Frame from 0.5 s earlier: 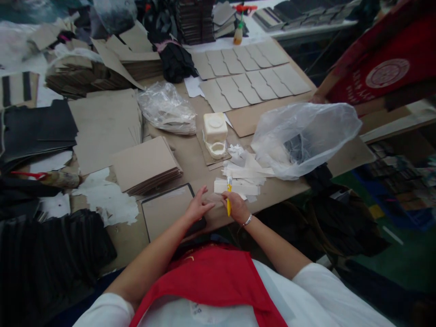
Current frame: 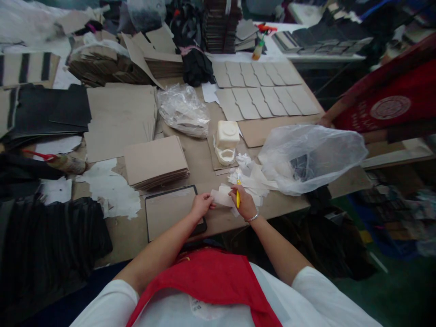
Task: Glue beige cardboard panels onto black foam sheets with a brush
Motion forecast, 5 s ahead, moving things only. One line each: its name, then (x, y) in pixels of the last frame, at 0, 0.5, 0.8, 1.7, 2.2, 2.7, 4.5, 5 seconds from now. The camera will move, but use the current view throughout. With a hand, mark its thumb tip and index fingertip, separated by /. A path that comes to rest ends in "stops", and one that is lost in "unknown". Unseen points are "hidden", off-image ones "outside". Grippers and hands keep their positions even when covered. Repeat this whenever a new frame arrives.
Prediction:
yellow glue brush: (238, 193) (233, 190) (235, 190) (201, 185) (196, 183) (197, 184) (192, 190) (198, 194)
white fabric strip: (222, 196) (223, 192) (222, 191) (172, 198) (170, 196) (170, 197) (140, 217) (140, 217)
right hand: (231, 194)/(231, 189) (229, 191)/(228, 188) (233, 191)/(229, 187) (193, 191)/(196, 185) (188, 189)/(191, 184) (189, 189)/(192, 185) (189, 196)/(188, 190) (191, 201)/(191, 194)

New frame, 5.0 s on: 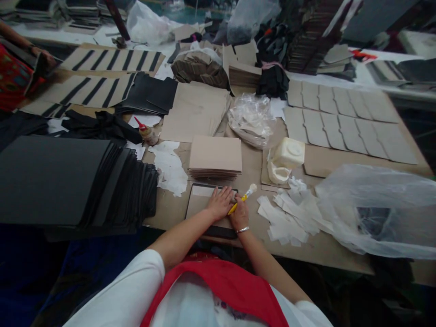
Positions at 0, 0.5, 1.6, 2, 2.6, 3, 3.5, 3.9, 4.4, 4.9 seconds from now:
yellow glue brush: (241, 201) (241, 200) (219, 196) (206, 197) (186, 193) (185, 192) (242, 194) (254, 211) (263, 195) (209, 147)
black foam sheet: (45, 179) (45, 179) (63, 174) (66, 173) (13, 177) (46, 173) (164, 188) (216, 218) (213, 212) (212, 210)
left hand: (234, 204)/(234, 193) (178, 198)/(174, 191) outside outside outside outside (68, 211)/(57, 204) (189, 220)/(186, 221) (190, 205)/(188, 202) (224, 180)/(224, 165)
right hand: (233, 205)/(234, 198) (232, 204)/(236, 198) (203, 205)/(206, 192) (191, 209)/(192, 198) (171, 208)/(169, 195) (171, 207)/(169, 191) (225, 200)/(231, 189) (240, 211)/(248, 206) (253, 190)/(259, 184) (202, 144)/(204, 148)

